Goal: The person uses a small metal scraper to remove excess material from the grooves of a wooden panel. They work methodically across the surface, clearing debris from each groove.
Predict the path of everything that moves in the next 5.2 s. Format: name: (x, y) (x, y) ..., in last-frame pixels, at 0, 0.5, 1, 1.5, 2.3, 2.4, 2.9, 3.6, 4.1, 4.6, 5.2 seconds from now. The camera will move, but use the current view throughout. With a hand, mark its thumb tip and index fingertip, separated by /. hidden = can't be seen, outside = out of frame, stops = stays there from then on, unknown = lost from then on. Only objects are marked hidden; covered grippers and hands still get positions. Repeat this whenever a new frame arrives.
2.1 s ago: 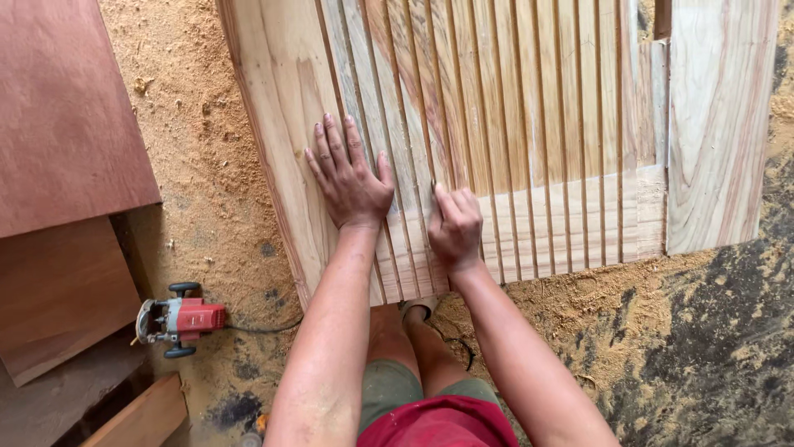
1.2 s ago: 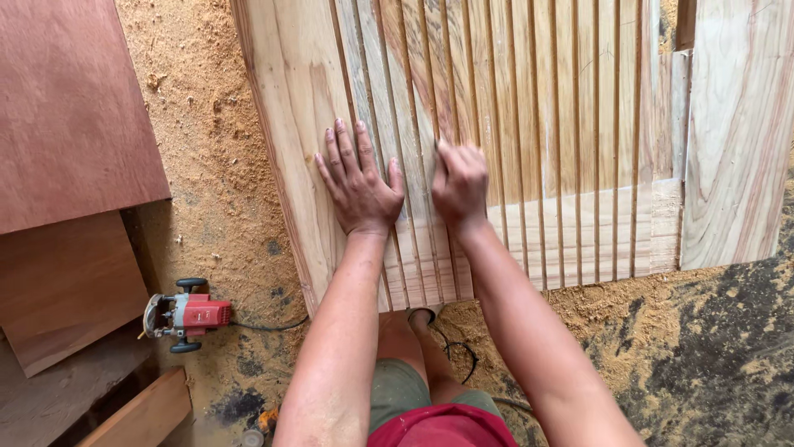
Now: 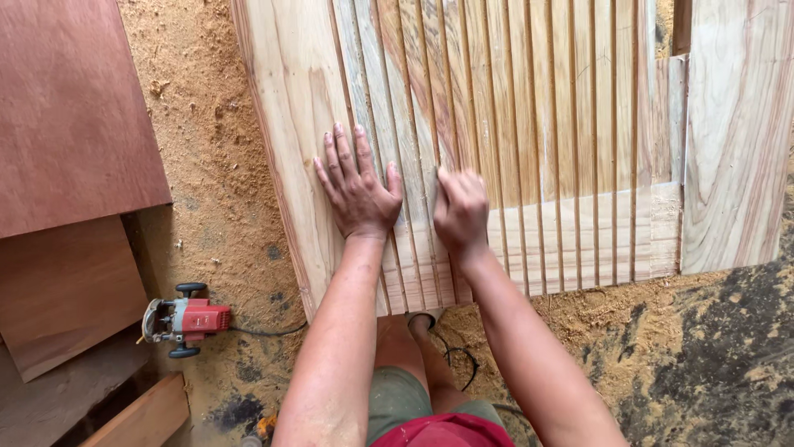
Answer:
small dark scraper: (438, 171) (438, 174) (439, 186) (435, 156) outside (421, 54) (417, 12) (418, 6) outside outside (423, 47)
right hand: (441, 173)/(439, 167) (442, 175)/(441, 162) (442, 189)/(442, 186) (438, 163)/(438, 162) outside (432, 60)/(425, 69) (427, 28)/(420, 29) (424, 4)/(419, 22) outside/(409, 2) outside/(418, 7) (425, 67)/(419, 76)

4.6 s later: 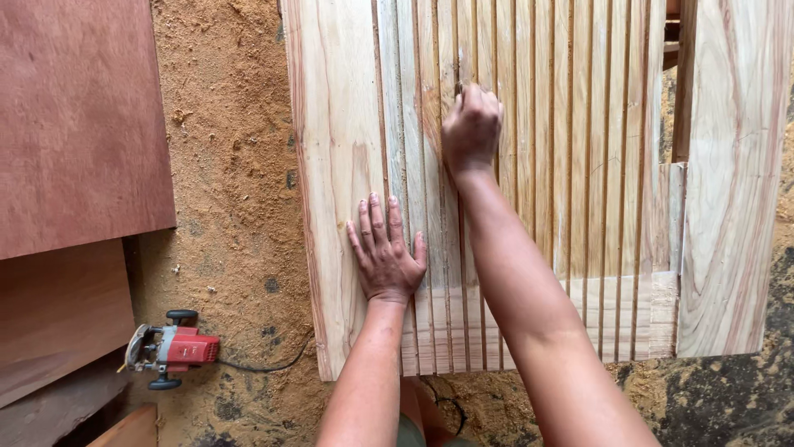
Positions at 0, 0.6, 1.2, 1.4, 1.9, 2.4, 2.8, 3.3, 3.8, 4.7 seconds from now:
small dark scraper: (458, 91) (460, 141) (463, 191) (457, 110) (462, 176) (464, 229) (466, 269) hidden hidden (461, 254)
left hand: (415, 234)/(388, 198) (414, 233)/(385, 196) (420, 235)/(391, 197) (418, 232)/(390, 196) (417, 222)/(389, 186) (418, 219)/(390, 184) (419, 220)/(393, 185) (417, 221)/(390, 185) (416, 218)/(387, 185) (414, 209)/(386, 174)
right hand: (463, 101)/(458, 105) (458, 156)/(452, 162) (461, 188)/(459, 185) (464, 118)/(462, 108) (463, 183)/(462, 175) (465, 257)/(464, 249) (468, 277)/(464, 274) (461, 304)/(458, 306) (468, 346)/(468, 339) (458, 265)/(454, 263)

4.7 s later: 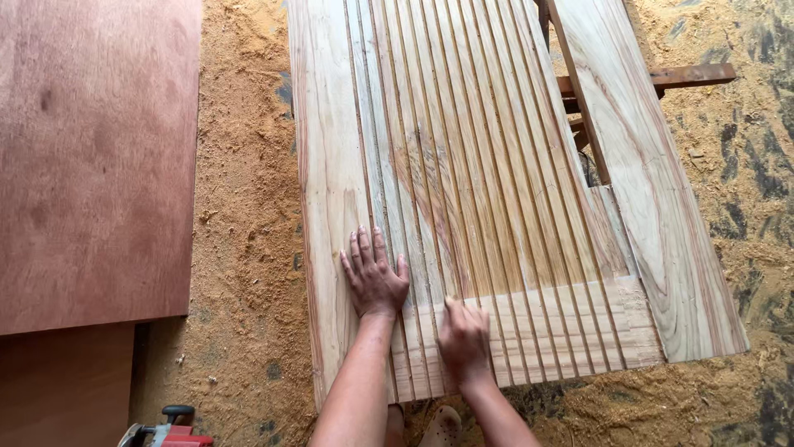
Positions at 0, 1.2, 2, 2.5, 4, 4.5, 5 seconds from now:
small dark scraper: (447, 302) (455, 335) hidden hidden hidden (455, 347) (460, 359)
right hand: (446, 312)/(443, 312) (463, 355)/(459, 335) (461, 328)/(457, 309) (455, 316)/(454, 298) (451, 318)/(451, 301) (455, 358)/(453, 339) (455, 361)/(458, 346)

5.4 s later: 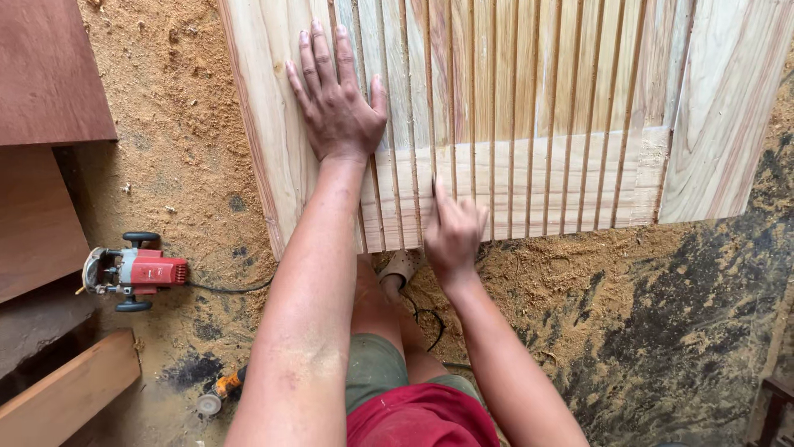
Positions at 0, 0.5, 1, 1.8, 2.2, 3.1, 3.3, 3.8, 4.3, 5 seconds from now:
small dark scraper: (434, 186) (421, 246) (418, 172) hidden hidden (431, 208) (431, 214) (420, 194) (420, 223) (422, 219)
left hand: (371, 81)/(334, 31) (371, 81)/(335, 33) (376, 80)/(336, 30) (381, 129)/(349, 79) (383, 129)/(353, 77) (390, 142)/(359, 95) (401, 178)/(376, 154) (424, 212)/(422, 210) (426, 231)/(418, 228) (415, 214)/(423, 211)
right hand: (436, 201)/(438, 182) (425, 257)/(428, 237) (414, 191)/(415, 174) (419, 181)/(421, 162) (423, 227)/(424, 208) (422, 204)/(436, 183) (474, 159)/(493, 135) (463, 131)/(495, 82) (466, 129)/(502, 82) (468, 130)/(503, 83)

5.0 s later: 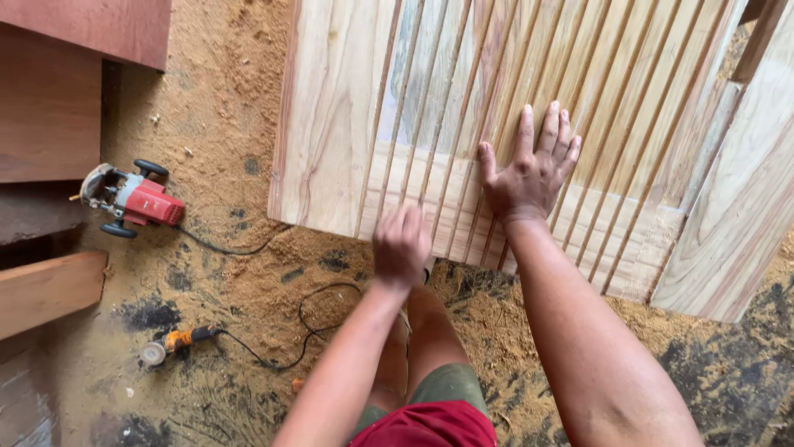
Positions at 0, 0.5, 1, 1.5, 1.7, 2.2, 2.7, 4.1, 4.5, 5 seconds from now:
small dark scraper: (416, 213) (418, 212) (417, 209) (432, 143) (420, 196) (427, 164) (423, 172) hidden hidden hidden
left hand: (410, 208)/(419, 208) (416, 206)/(419, 210) (418, 211)/(415, 210) (427, 151)/(429, 153) (416, 196)/(417, 193) (421, 171)/(424, 172) (419, 174)/(421, 175) (451, 18)/(454, 13) (447, 66)/(453, 68) (452, 39)/(453, 28)

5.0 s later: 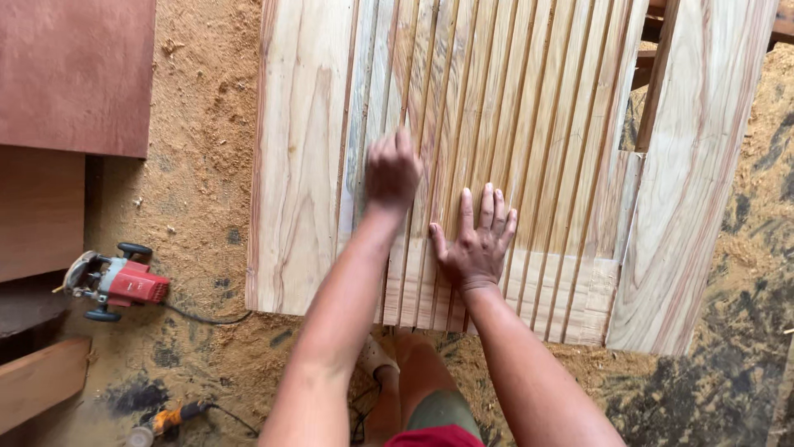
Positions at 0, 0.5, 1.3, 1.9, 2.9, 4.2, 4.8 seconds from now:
left hand: (402, 145)/(402, 136) (395, 153)/(398, 151) (393, 190)/(395, 175) (392, 183)/(395, 180) (323, 168)/(279, 136) (316, 153)/(275, 117) (317, 150)/(275, 113)
right hand: (436, 229)/(469, 195) (434, 229)/(467, 195) (435, 230)/(467, 196) (433, 233)/(466, 200) (419, 229)/(451, 202) (384, 165)/(385, 152) (379, 211)/(380, 197)

